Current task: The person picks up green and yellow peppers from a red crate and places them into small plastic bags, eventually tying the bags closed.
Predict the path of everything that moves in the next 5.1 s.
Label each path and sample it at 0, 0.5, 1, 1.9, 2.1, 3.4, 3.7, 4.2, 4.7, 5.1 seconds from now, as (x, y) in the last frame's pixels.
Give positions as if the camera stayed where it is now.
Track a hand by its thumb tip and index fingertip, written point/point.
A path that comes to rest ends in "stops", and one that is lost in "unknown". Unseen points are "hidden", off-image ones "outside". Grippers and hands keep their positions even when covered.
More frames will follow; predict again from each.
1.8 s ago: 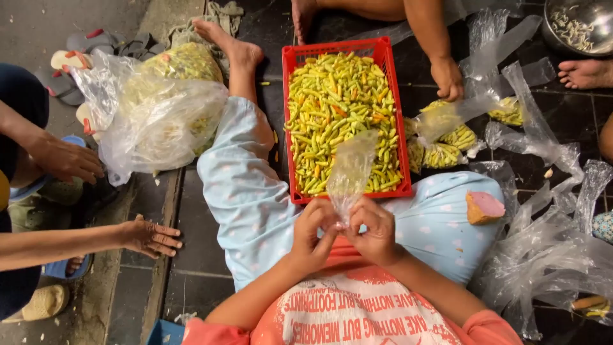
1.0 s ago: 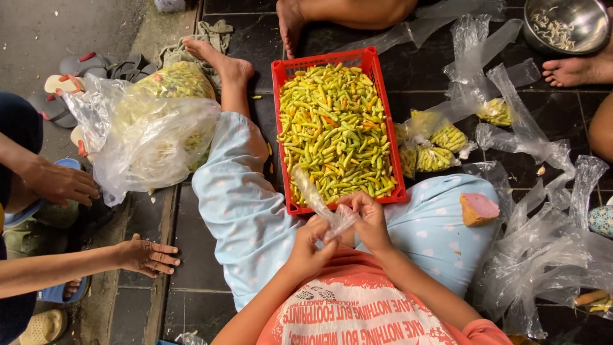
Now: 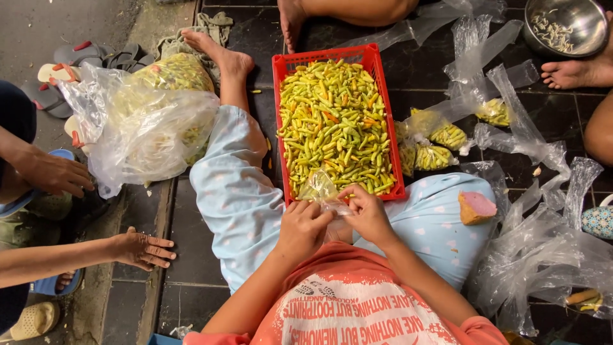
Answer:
small clear plastic bag: (323, 195) (332, 205) (334, 206) (314, 204) (309, 200) (321, 177) stops
handful of green and yellow peppers: hidden hidden hidden hidden hidden (358, 133) (356, 138) (343, 158) (333, 160) (330, 161)
left hand: (326, 216)/(331, 218) (318, 205)/(321, 195) (333, 216)/(334, 205) (315, 220)/(319, 221) (309, 216)/(314, 216) (323, 189)/(322, 185) (323, 186)/(326, 179) (326, 188)/(329, 181) (333, 192)/(333, 186) (336, 191)/(335, 189)
right hand: (342, 215)/(339, 198) (340, 208)/(339, 192) (342, 200)/(348, 208) (417, 195)/(408, 179) (405, 199)/(404, 180) (356, 117)/(350, 109) (360, 116)/(347, 115) (330, 162)/(326, 157) (321, 160)/(324, 155) (313, 154)/(321, 157)

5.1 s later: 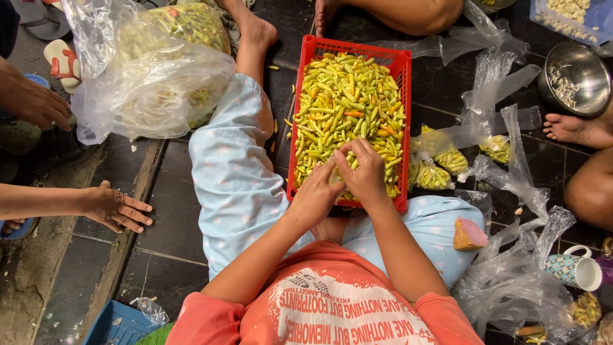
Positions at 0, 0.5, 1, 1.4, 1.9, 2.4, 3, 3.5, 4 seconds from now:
small clear plastic bag: (336, 174) (343, 168) (344, 168) (345, 168) (349, 169) (336, 170) (340, 169) (340, 165) (338, 163)
handful of green and yellow peppers: (351, 160) (365, 163) (367, 165) (371, 169) (362, 160) hidden hidden hidden hidden
right hand: (335, 149)/(341, 154) (387, 144)/(374, 151) (353, 168)/(362, 165) (366, 153)/(368, 162) (366, 134)/(361, 147) (341, 151)/(339, 162) (378, 141)/(363, 145) (342, 126)/(364, 100) (367, 119)/(368, 114)

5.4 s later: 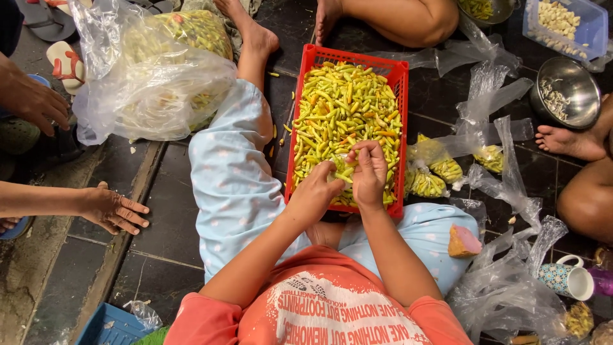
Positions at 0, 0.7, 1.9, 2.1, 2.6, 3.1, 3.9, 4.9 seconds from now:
handful of green and yellow peppers: hidden hidden hidden hidden hidden (373, 136) (372, 151) (359, 159)
left hand: (341, 190)/(338, 190) (333, 186)/(331, 186) (336, 189)/(334, 192) (336, 186)/(337, 189) (334, 187)/(335, 186) (335, 182)/(332, 178) (343, 179)/(343, 178) (341, 185)/(344, 187)
right hand: (364, 148)/(356, 150) (371, 159)/(358, 162) (346, 167)/(334, 163) (357, 162)/(342, 153) (329, 136)/(341, 125) (378, 113)/(370, 116) (376, 123)/(367, 136) (346, 140)/(346, 154)

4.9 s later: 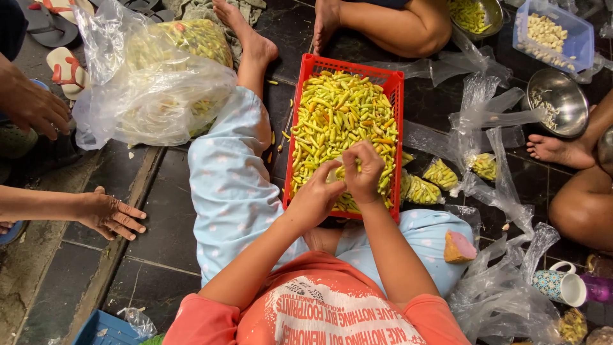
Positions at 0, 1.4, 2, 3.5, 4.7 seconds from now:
small clear plastic bag: (337, 174) (333, 169) (338, 170) (335, 170) (350, 256)
left hand: (339, 190)/(342, 192) (328, 176)/(328, 178) (335, 181)/(336, 181) (335, 185)/(335, 188) (359, 267)/(359, 275)
right hand: (344, 146)/(345, 160) (354, 157)/(365, 143) (368, 146)/(366, 137) (342, 163)/(343, 154) (359, 250)/(348, 228)

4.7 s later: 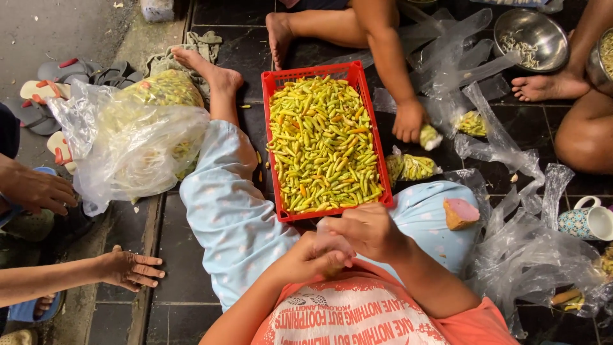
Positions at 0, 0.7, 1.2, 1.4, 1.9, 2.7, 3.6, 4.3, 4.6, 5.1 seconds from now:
small clear plastic bag: (332, 247) (329, 226) (321, 228) (334, 225) (326, 209) (340, 234) (327, 254) (312, 237) (323, 228) (335, 226)
left hand: (344, 256)/(350, 263) (347, 247)/(344, 214) (329, 247)/(337, 233) (324, 238)/(327, 254) (307, 224)/(314, 242) (332, 222)/(333, 219) (321, 252)/(322, 253) (303, 234)/(308, 232) (314, 233)/(314, 227) (322, 216)/(324, 214)
right hand: (336, 240)/(322, 222) (337, 215)/(339, 219) (319, 237)/(316, 235) (339, 231)/(335, 213) (321, 233)/(328, 236) (336, 217)/(337, 221) (324, 246)/(327, 236) (301, 239)/(305, 228) (320, 228)/(316, 219) (330, 220)/(337, 206)

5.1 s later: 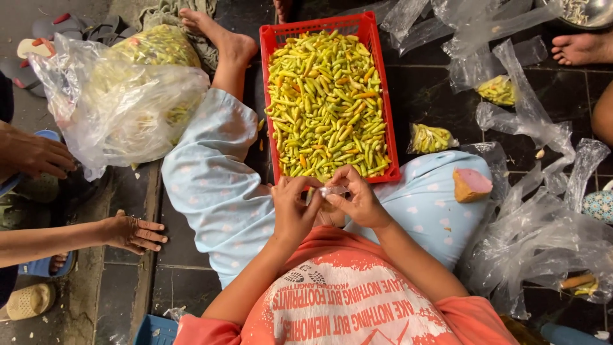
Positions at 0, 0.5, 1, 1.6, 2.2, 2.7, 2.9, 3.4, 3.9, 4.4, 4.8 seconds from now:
small clear plastic bag: (330, 203) (332, 201) (335, 201) (338, 197) (424, 95) (424, 95) (424, 95) hidden hidden hidden hidden
small clear plastic bag: hidden hidden hidden hidden hidden (520, 161) (377, 190) (326, 160) (297, 146) (295, 149) (292, 173)
left hand: (319, 191)/(320, 189) (327, 191)/(326, 183) (331, 187)/(328, 185) (327, 187)/(331, 186) (313, 189)/(316, 186) (346, 198)/(347, 175) (360, 206)/(361, 158) (249, 142)/(235, 135) (324, 197)/(317, 189) (313, 189)/(316, 188) (332, 206)/(325, 197)
right hand: (328, 196)/(336, 181) (332, 192)/(343, 180) (333, 185)/(347, 184) (344, 184)/(343, 182) (526, 181)/(527, 179) (513, 174)/(512, 174) (384, 202)/(381, 200) (392, 186)/(392, 182) (320, 208)/(323, 195) (336, 183)/(332, 178) (343, 177)/(349, 175)

